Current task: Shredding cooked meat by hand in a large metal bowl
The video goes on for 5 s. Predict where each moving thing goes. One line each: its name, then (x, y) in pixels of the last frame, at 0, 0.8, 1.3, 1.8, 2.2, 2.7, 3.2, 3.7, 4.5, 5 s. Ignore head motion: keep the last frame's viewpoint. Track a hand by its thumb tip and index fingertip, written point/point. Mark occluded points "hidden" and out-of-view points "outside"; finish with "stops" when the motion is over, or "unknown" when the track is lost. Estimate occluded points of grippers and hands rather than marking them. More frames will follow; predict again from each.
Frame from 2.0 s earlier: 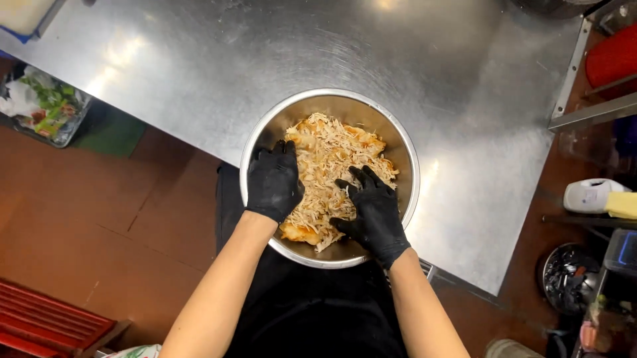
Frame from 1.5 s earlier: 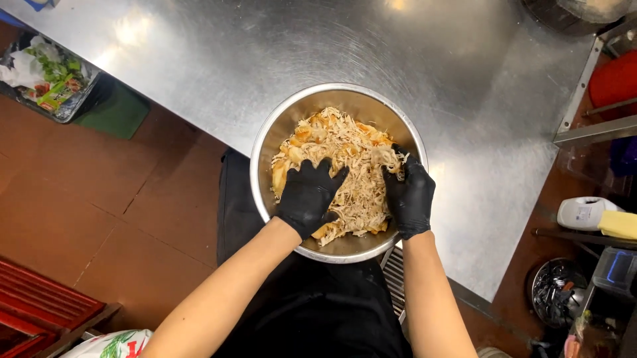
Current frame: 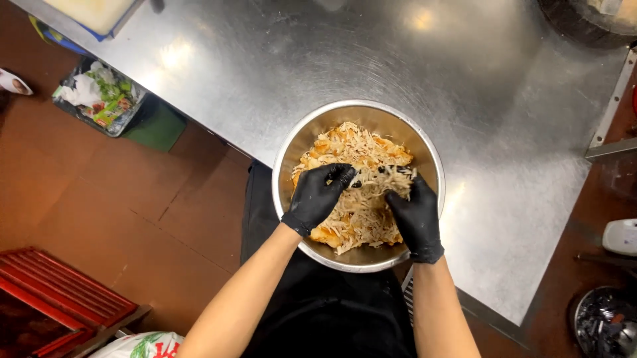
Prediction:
piece of cooked chicken: hidden hidden hidden hidden hidden hidden hidden (386, 171) (362, 168) (379, 169)
left hand: (356, 171)/(354, 172) (375, 178)/(369, 178) (380, 176)/(377, 175) (364, 176)/(366, 149) (354, 203)/(368, 182) (347, 157)/(341, 160) (374, 175)/(379, 155) (385, 174)/(372, 157) (367, 172)/(361, 162) (366, 179)/(369, 163)
right hand: (378, 196)/(388, 168) (370, 180)/(380, 178) (375, 187)/(385, 184) (416, 179)/(419, 182) (411, 188)/(414, 189) (411, 190)/(415, 192) (411, 191)/(414, 194) (395, 183)/(401, 178) (370, 182)/(383, 170) (372, 182)/(375, 184)

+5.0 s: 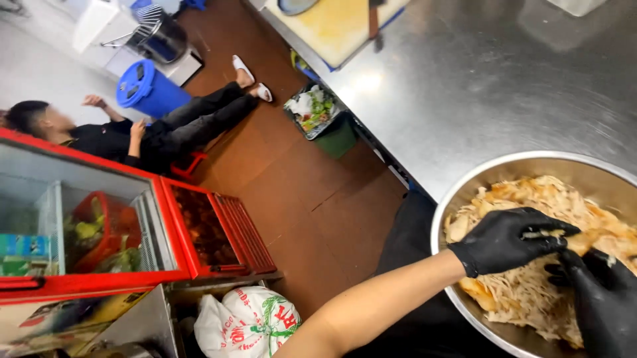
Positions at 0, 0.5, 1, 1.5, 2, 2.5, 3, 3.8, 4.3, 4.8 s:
piece of cooked chicken: (582, 240) (594, 257) (610, 268) (590, 250) (591, 249) (566, 231) (591, 246) (562, 243) (595, 253) (632, 254)
left hand: (560, 245)/(570, 228) (571, 263)/(576, 252) (590, 267)/(590, 253) (583, 259)/(592, 237) (586, 253)/(581, 243) (568, 225)/(572, 218) (571, 242)/(572, 236) (562, 249)/(564, 243) (582, 253)/(578, 239) (601, 248)/(600, 237)
right hand: (564, 253)/(567, 256) (578, 268)/(572, 272) (613, 279)/(613, 273) (577, 259)/(596, 260) (573, 262)/(587, 257) (619, 272)/outside (600, 254)/(619, 249) (570, 247)/(579, 246) (588, 257)/(604, 259) (622, 258)/(635, 261)

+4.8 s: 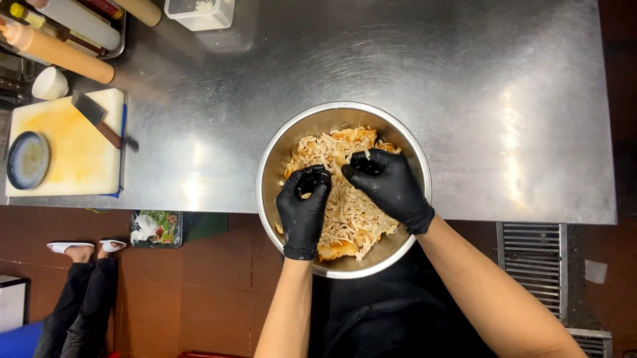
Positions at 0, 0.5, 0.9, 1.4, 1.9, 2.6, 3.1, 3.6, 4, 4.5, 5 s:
piece of cooked chicken: (343, 163) (332, 174) (324, 177) (324, 177) (329, 179) (327, 184) (338, 185) (339, 183) (335, 185) (330, 181) (328, 175)
left hand: (329, 175)/(323, 170) (315, 178)/(312, 174) (322, 188)/(312, 182) (300, 185)/(299, 180) (307, 191)/(304, 185) (318, 188)/(312, 181) (325, 191)/(322, 186) (326, 188)/(321, 185) (324, 187)/(312, 171) (328, 189)/(319, 185) (325, 183)/(314, 176)
right hand: (341, 170)/(349, 164) (334, 184)/(336, 176) (326, 186)/(332, 182) (324, 187)/(327, 181) (328, 189)/(332, 181) (321, 191)/(330, 182) (329, 190)/(338, 185) (327, 189)/(334, 185) (324, 192)/(326, 184) (334, 190)/(337, 181) (333, 184)/(336, 172)

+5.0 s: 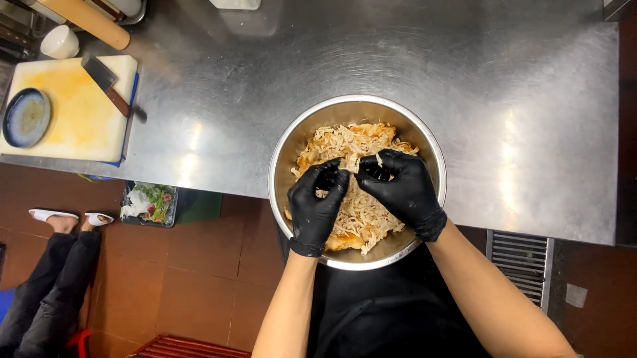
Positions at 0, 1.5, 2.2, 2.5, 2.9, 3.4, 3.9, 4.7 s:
piece of cooked chicken: (351, 164) (343, 171) (336, 168) (340, 176) (349, 164) (377, 167) (391, 164) hidden
left hand: (348, 171)/(337, 163) (337, 169)/(336, 169) (335, 169)/(325, 161) (330, 175)/(332, 169) (352, 173)/(342, 161) (376, 173)/(369, 150) (363, 164)/(355, 150) (329, 163)/(324, 160)
right hand: (355, 173)/(359, 162) (350, 179)/(356, 164) (346, 174)/(348, 167) (341, 178)/(343, 169) (353, 171)/(356, 160) (391, 165)/(385, 154) (378, 165)/(384, 158) (369, 184)/(374, 145)

